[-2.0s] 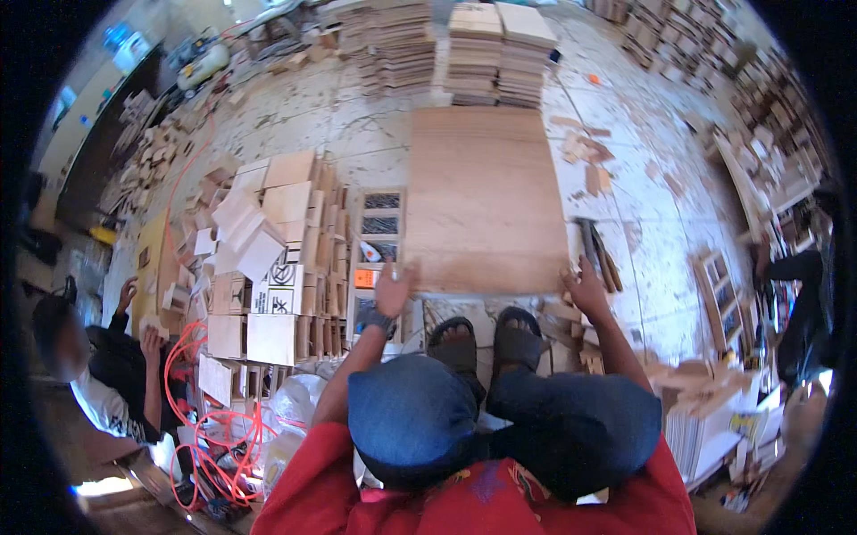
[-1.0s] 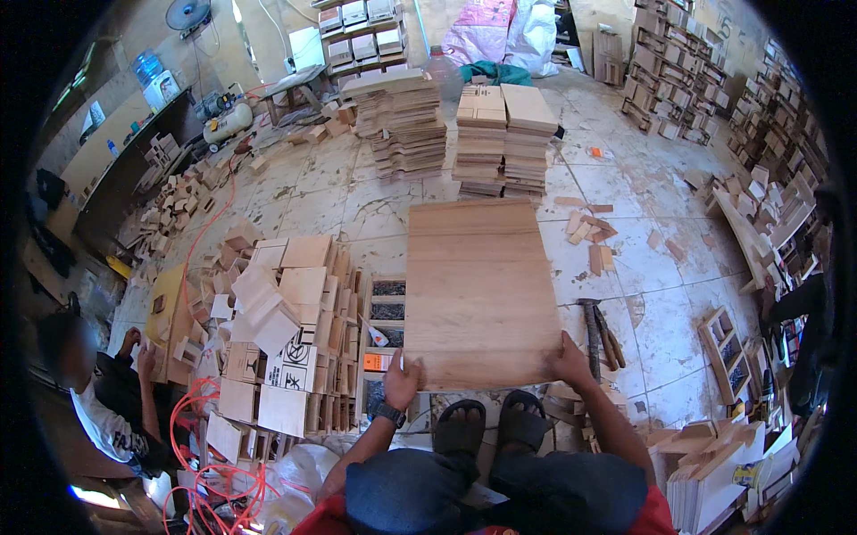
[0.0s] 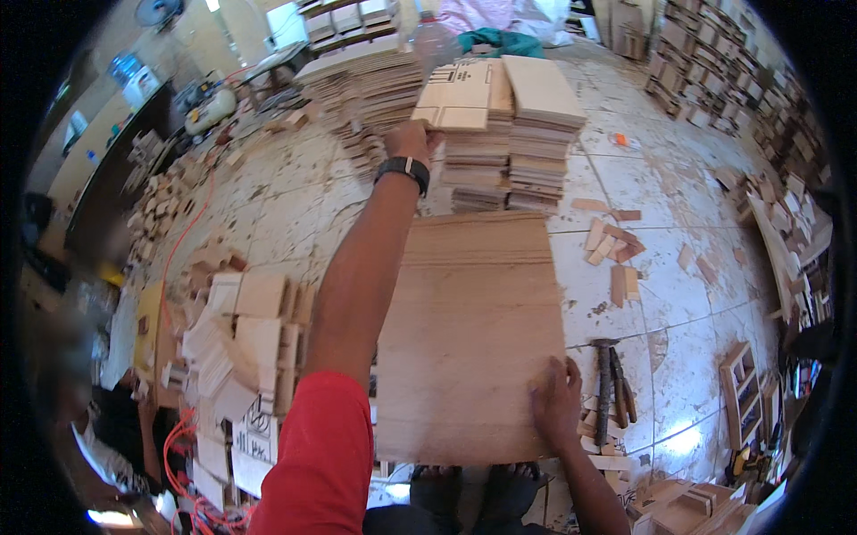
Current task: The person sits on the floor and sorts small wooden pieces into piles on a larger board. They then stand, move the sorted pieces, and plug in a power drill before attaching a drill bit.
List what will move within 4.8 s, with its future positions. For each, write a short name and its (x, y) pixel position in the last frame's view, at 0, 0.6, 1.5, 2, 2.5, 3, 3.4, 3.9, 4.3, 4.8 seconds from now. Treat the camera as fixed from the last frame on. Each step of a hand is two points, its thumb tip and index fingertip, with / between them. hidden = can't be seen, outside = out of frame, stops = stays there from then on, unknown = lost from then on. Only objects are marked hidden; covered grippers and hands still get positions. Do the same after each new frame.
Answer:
small plywood panel with black print: (454, 95) (487, 353) (492, 346) (493, 347) (491, 349) (487, 360) (485, 362) (480, 364) (432, 180) (481, 87)
left hand: (426, 118)/(426, 117) (475, 396)/(477, 382) (475, 393)/(476, 380) (475, 392)/(478, 387) (471, 397)/(474, 398) (456, 408)/(457, 407) (454, 415)/(453, 406) (463, 397)/(472, 394) (408, 223)/(417, 220) (448, 116)/(437, 117)
right hand: (537, 388)/(557, 362) (516, 374)/(515, 361) (525, 371)/(527, 356) (528, 369)/(529, 354) (524, 380)/(524, 366) (514, 387)/(514, 370) (515, 384)/(514, 368) (512, 386)/(508, 370) (517, 388)/(518, 371) (511, 398)/(517, 381)

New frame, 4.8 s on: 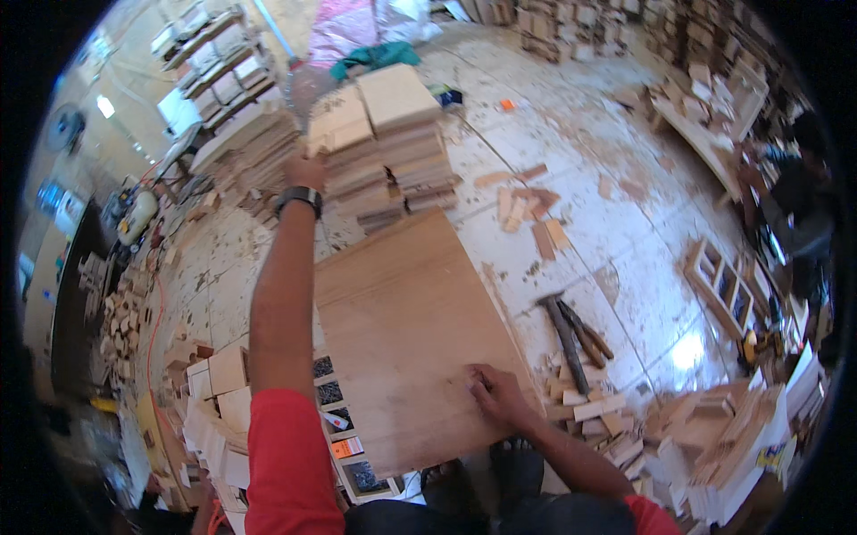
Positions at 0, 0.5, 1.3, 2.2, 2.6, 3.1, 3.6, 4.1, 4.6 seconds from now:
thick bundle of wooden strips: hidden (626, 445) (638, 445) (493, 440) (476, 426) (472, 430) (497, 436) (470, 426) (471, 426)
left hand: (324, 154)/(317, 158) (380, 246)/(377, 237) (508, 403)/(515, 386) (497, 417)/(504, 410) (479, 404)/(487, 403) (472, 406)/(487, 403) (501, 420)/(510, 406) (468, 405)/(478, 397) (475, 409)/(482, 401)
right hand: (470, 385)/(472, 367) (500, 390)/(502, 375) (615, 449)/(627, 445) (580, 415)/(591, 408) (576, 419)/(580, 402) (552, 406)/(550, 393) (533, 424)/(547, 399) (591, 415)/(593, 404) (601, 416)/(599, 404)

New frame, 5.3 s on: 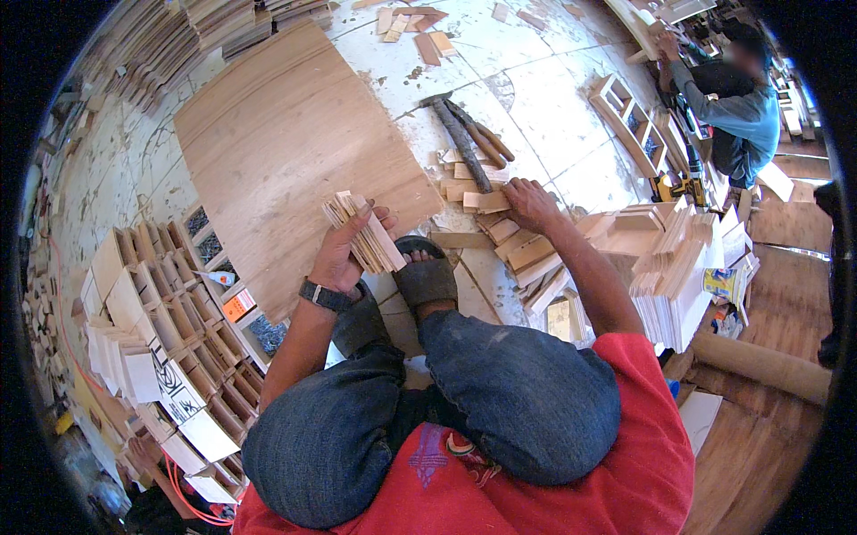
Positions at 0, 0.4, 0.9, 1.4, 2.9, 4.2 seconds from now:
hammer: (461, 139) (461, 139) (461, 139) (461, 139) (468, 115) (496, 118)
thick bundle of wooden strips: (363, 233) (365, 230) (387, 224) (336, 191) (289, 207) (289, 207)
left hand: (365, 209)/(373, 205) (366, 208)/(375, 203) (400, 212)/(397, 197) (353, 204)/(322, 167) (236, 224)/(221, 218) (241, 229)/(225, 217)
right hand: (512, 211)/(506, 190) (518, 213)/(513, 196) (436, 229)/(434, 214) (348, 218)/(348, 167) (501, 145)/(512, 140) (481, 168)/(481, 156)

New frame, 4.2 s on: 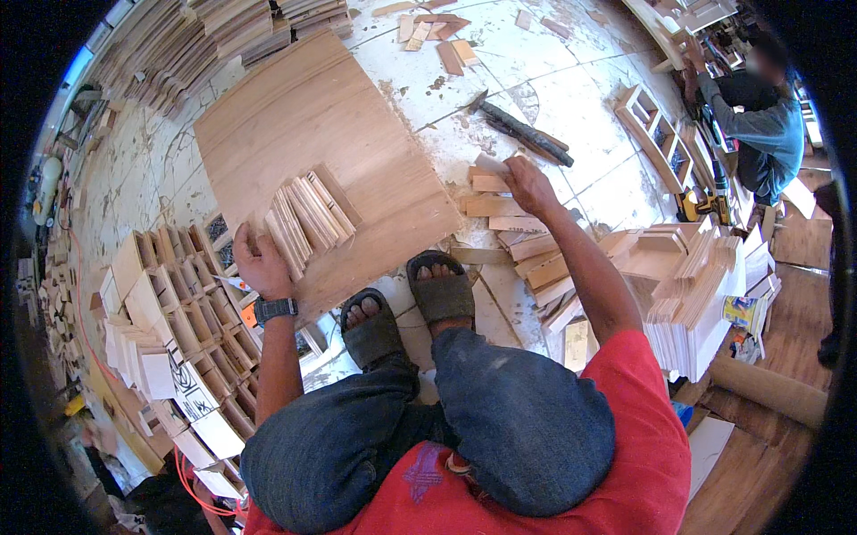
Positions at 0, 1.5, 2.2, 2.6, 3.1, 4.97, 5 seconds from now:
small stack of pale wooden strips: (490, 169) (489, 191) (501, 171) (494, 190) (501, 220) (325, 194) (325, 194)
right hand: (504, 182)/(505, 169) (504, 207)/(498, 184) (517, 187)/(514, 166) (513, 195)/(505, 176) (512, 235)/(510, 209) (530, 209)/(524, 204) (530, 209)/(525, 204)

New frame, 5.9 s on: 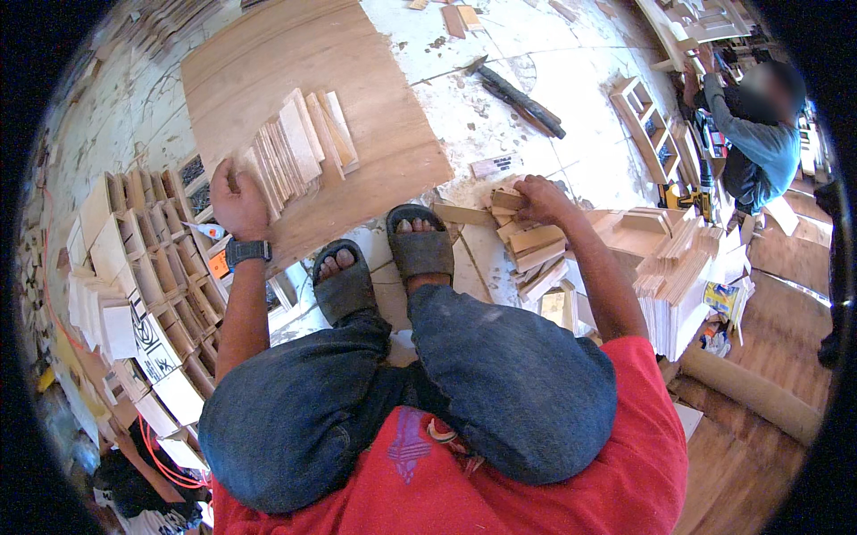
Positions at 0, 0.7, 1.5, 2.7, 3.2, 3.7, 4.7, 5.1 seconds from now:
few brown and printed wooden strips: (508, 201) (455, 219) (349, 123) stops
handful of pinkish and tan wooden strips: hidden hidden (515, 176) (509, 196) (506, 193) (415, 98) (289, 169) (289, 169)
left hand: (240, 172)/(228, 160) (246, 169)/(234, 157) (242, 173)/(229, 160) (242, 172)/(230, 160) (241, 171)/(229, 158) (244, 165)/(234, 151) (251, 165)/(239, 144) (251, 165)/(240, 145)
right hand: (517, 213)/(517, 190) (460, 231)/(472, 224) (444, 114)/(439, 93) (526, 207)/(520, 189) (520, 189)/(513, 176) (412, 117)/(416, 107) (529, 205)/(507, 183) (522, 203)/(511, 181)

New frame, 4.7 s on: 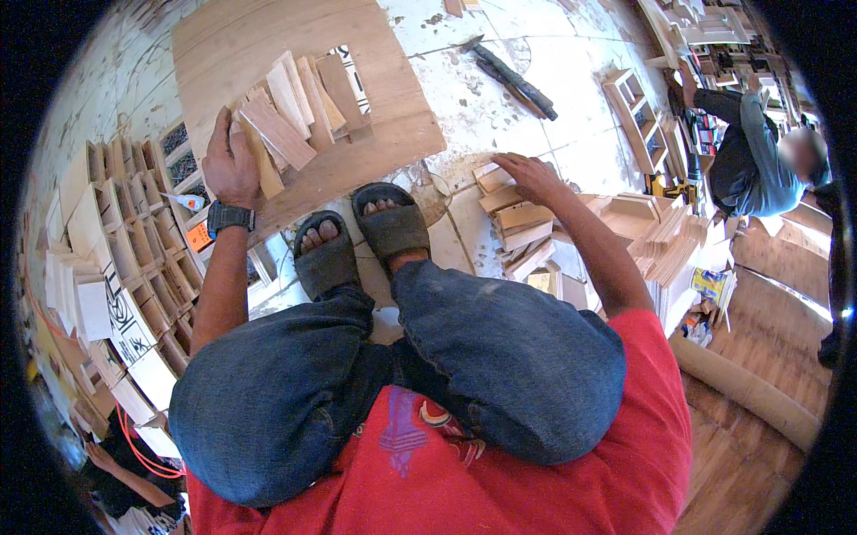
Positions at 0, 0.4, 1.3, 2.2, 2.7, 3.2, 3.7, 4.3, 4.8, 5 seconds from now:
small stack of whitish wooden strips: (494, 178) (495, 171) (500, 155) (476, 81) (373, 84) stops
tan wooden strip: hidden hidden hidden hidden hidden (511, 189) (526, 174) (538, 161) (495, 171) (501, 175)
right hand: (516, 185)/(496, 161) (509, 183)/(499, 161) (500, 168)/(498, 150) (463, 92)/(469, 84) (372, 90)/(398, 78) (534, 233)/(519, 200) (523, 190)/(525, 174) (537, 180)/(545, 166) (500, 184)/(505, 163) (505, 191)/(507, 168)

